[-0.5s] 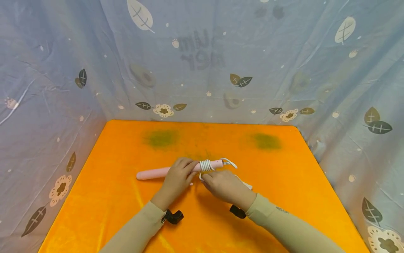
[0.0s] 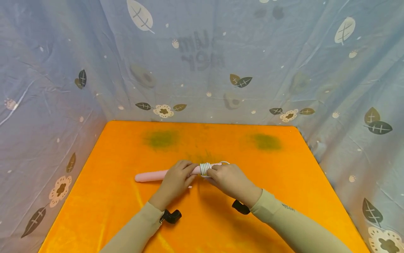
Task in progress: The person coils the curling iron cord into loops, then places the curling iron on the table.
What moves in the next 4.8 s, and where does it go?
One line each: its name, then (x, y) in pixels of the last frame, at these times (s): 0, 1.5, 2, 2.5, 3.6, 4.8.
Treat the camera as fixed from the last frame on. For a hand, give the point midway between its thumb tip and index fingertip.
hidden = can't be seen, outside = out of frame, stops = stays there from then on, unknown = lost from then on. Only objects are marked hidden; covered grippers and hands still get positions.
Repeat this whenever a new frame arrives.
pink curling iron with white cord: (182, 172) (185, 180) (183, 168) (183, 170) (186, 185) (187, 180)
left hand: (198, 172) (198, 181) (195, 167) (197, 168) (202, 187) (200, 179)
right hand: (209, 180) (214, 169) (209, 186) (211, 193) (216, 171) (212, 179)

